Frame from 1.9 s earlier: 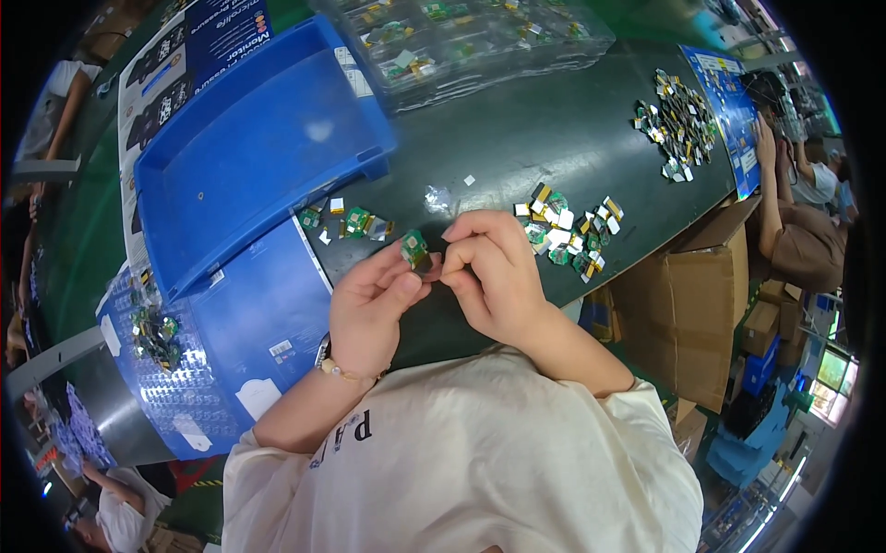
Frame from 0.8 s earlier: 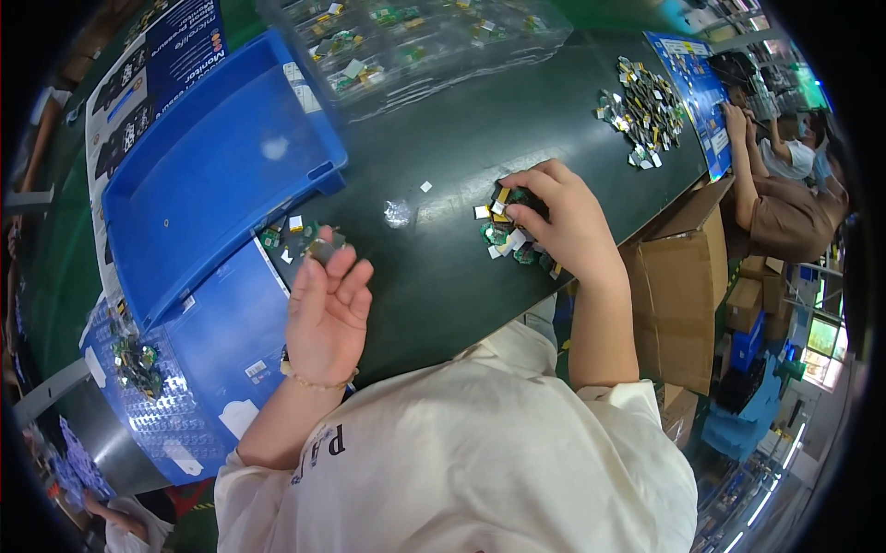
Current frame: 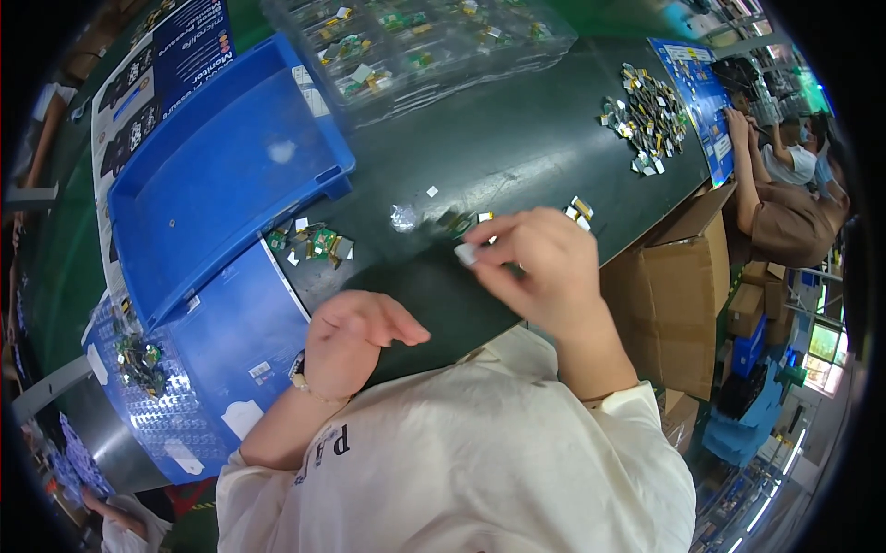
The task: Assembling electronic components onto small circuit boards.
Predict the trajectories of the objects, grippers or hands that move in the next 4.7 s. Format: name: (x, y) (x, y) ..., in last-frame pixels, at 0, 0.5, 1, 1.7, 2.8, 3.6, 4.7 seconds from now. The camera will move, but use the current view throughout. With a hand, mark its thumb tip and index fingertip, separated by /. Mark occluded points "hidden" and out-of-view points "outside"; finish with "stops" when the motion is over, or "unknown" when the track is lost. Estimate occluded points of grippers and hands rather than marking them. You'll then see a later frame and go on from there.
small green circuit board with display: (455, 227) (387, 284) (365, 273) (371, 277) (434, 300) (425, 287) (418, 289)
left hand: (341, 308)/(391, 313) (375, 295)/(382, 279) (357, 286)/(361, 280) (358, 281)/(376, 268) (409, 307)/(418, 294) (392, 291)/(411, 280) (388, 287)/(409, 283)
right hand: (482, 258)/(498, 258) (407, 292)/(417, 292) (413, 301)/(380, 291) (388, 241)/(342, 238) (435, 314)/(444, 300) (428, 299)/(440, 284) (423, 298)/(446, 288)

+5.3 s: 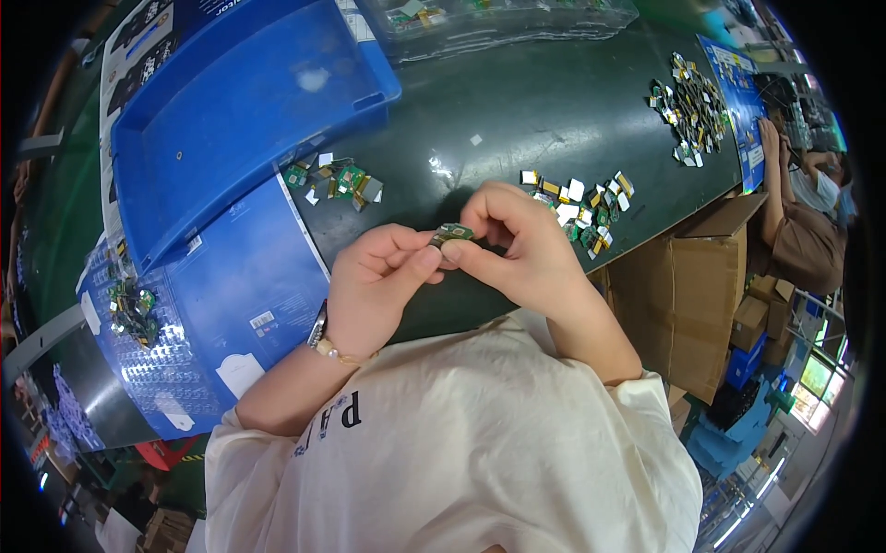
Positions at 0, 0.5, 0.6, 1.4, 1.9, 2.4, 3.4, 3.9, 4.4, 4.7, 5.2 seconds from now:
small green circuit board with display: (451, 235) (433, 233) (429, 224) (430, 221) (438, 226) (423, 209) (388, 167) (371, 147) stops
small green circuit board with display: hidden hidden hidden hidden hidden hidden hidden (563, 205) (432, 231) (406, 216) (387, 205)
left hand: (427, 251)/(439, 244) (403, 235)/(419, 220) (401, 238)/(416, 219) (408, 249)/(408, 217) (419, 259)/(420, 230) (404, 237)/(409, 215) (326, 213)/(351, 195) (344, 219)/(397, 226) (413, 240)/(454, 240) (387, 223)/(421, 203) (367, 211)/(390, 186)
right hand: (453, 250)/(473, 235) (429, 257)/(439, 210) (423, 265)/(431, 223) (448, 235)/(458, 221) (456, 231)/(465, 222) (452, 241)/(459, 240) (579, 179)/(580, 159) (561, 211)/(576, 201) (449, 235)/(467, 236) (421, 245)/(426, 234) (357, 93)/(331, 66)

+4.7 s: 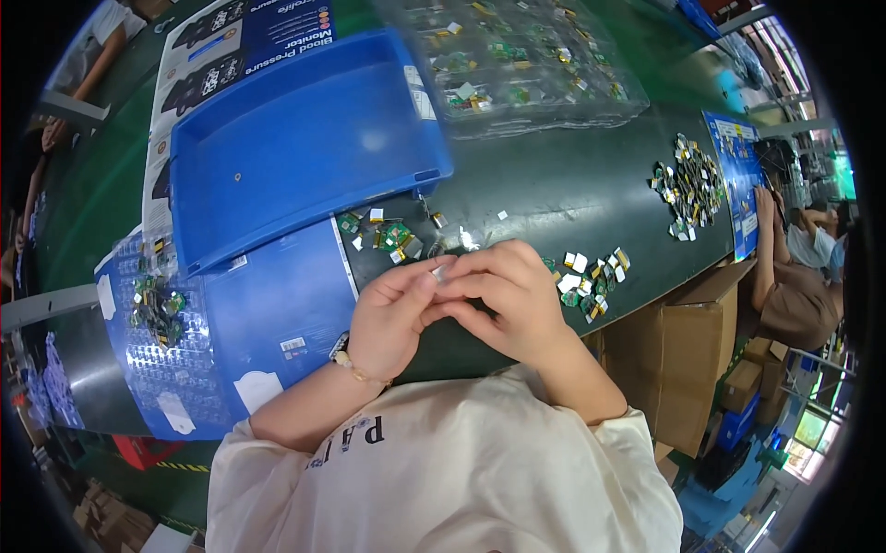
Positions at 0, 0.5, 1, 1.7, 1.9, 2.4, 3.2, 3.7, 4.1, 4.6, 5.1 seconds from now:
small green circuit board with display: (440, 274) (422, 263) (454, 296) (472, 287) (474, 293) (483, 314) (479, 291) (476, 294) (475, 289) stops
left hand: (423, 277)/(451, 264) (407, 265)/(426, 246) (437, 291)/(462, 291) (447, 296)/(452, 284) (455, 307)/(456, 291) (462, 319)/(465, 310) (441, 294)/(462, 287) (441, 294)/(461, 286) (438, 290)/(458, 284) (438, 292)/(455, 286) (452, 306)/(456, 291)
right hand: (450, 299)/(458, 291) (418, 168)/(403, 142) (475, 279)/(447, 275) (482, 294)/(487, 286) (480, 299)/(489, 290) (482, 323)/(494, 310) (474, 301)/(483, 301) (473, 302)/(489, 296) (470, 299)/(485, 295) (469, 296)/(490, 298) (468, 296)/(492, 298)

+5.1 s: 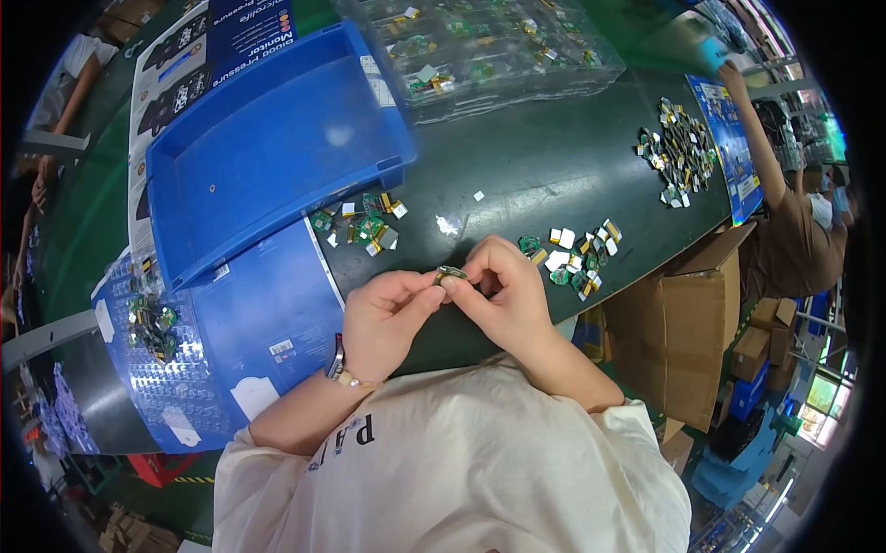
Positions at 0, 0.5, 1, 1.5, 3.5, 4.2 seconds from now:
small green circuit board with display: (450, 274) (453, 267) (442, 260) (436, 262) (364, 228) (364, 228)
small green circuit board with display: hidden hidden hidden hidden (568, 234) (442, 274)
left hand: (435, 294)/(438, 278) (425, 283)/(440, 276) (421, 281)/(431, 261) (421, 285)/(425, 260) (364, 258)/(399, 282) (431, 289)/(451, 283)
right hand: (451, 282)/(476, 282) (456, 276)/(476, 245) (456, 276)/(467, 266) (452, 269)/(458, 262) (566, 242)/(567, 232) (458, 314)/(456, 288)

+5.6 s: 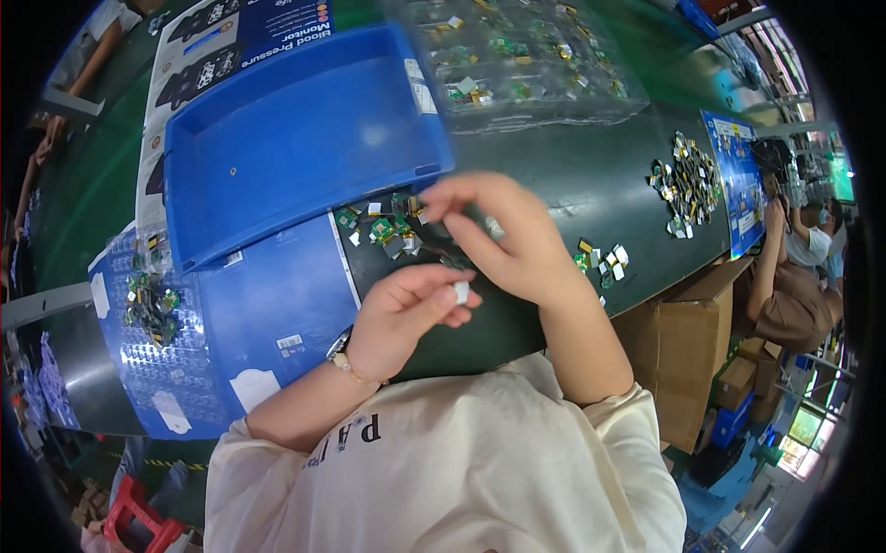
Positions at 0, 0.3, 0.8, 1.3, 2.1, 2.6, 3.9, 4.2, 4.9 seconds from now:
small green circuit board with display: (451, 265) (492, 302) (482, 284) (472, 293) (485, 302) (487, 314) (475, 291) stops
left hand: (443, 289)/(463, 276) (459, 318)/(477, 303) (449, 305)/(469, 284) (437, 288)/(452, 276) (456, 308)/(461, 294) (464, 316)/(475, 307) (447, 290)/(462, 286) (448, 289)/(462, 286) (455, 313)/(461, 305)
right hand: (455, 222)/(440, 214) (513, 291)/(488, 281) (490, 311)/(487, 287) (507, 297)/(502, 293) (495, 308)/(503, 304) (489, 321)/(501, 313) (475, 298)/(490, 296) (473, 296)/(495, 295) (470, 307)/(480, 264)

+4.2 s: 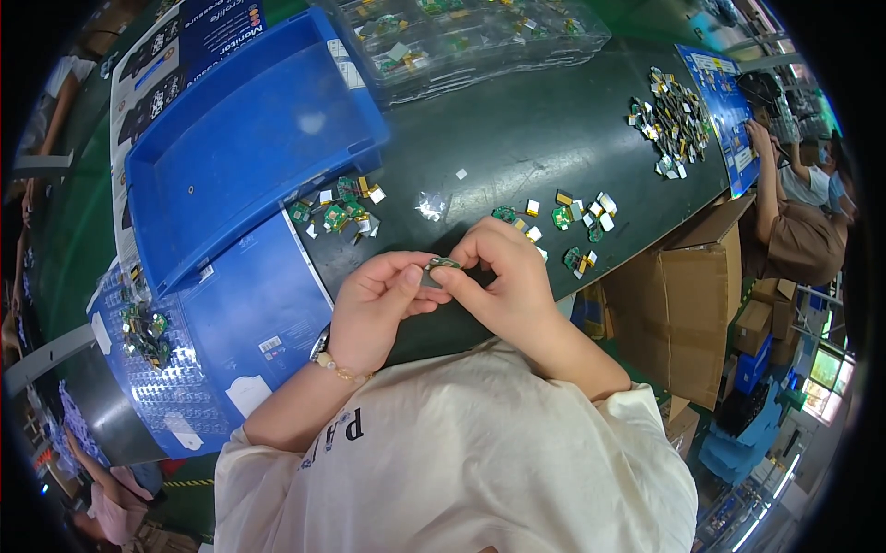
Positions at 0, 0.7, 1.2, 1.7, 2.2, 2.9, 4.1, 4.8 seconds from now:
small green circuit board with display: (440, 267) (439, 265) (418, 244) (427, 253) (392, 229) (391, 244) (339, 225) (340, 222)
left hand: (414, 267)/(432, 262) (425, 292)/(431, 283) (396, 268)/(410, 253) (414, 276)/(419, 259) (375, 254)/(393, 235) (385, 268)/(401, 238) (306, 244)/(321, 243) (331, 244)/(382, 242)
right hand: (441, 271)/(464, 267) (439, 283)/(443, 236) (438, 267)/(449, 252) (444, 259)/(451, 253) (431, 253)/(435, 237) (427, 268)/(421, 250) (537, 201)/(535, 180) (522, 236)/(537, 224)

